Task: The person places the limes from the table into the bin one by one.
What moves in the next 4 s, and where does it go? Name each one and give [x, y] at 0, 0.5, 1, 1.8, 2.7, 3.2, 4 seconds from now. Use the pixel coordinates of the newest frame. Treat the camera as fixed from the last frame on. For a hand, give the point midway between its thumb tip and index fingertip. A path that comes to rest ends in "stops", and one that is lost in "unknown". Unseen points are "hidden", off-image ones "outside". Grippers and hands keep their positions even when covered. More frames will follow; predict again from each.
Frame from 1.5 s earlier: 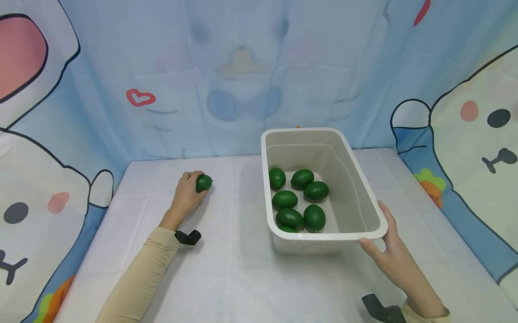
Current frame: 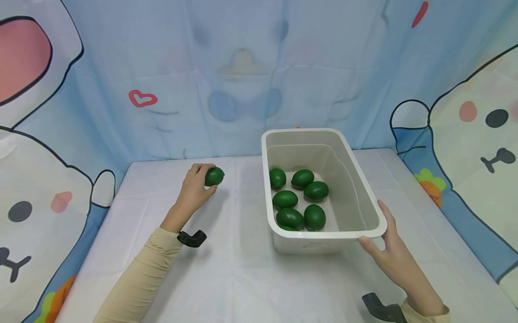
green lime: [214, 177] [218, 172] [228, 167] [251, 163] [306, 165] [311, 182] [311, 182]
left hand: [232, 176] [237, 172] [246, 168] [268, 163] [321, 166] [336, 166] [324, 164]

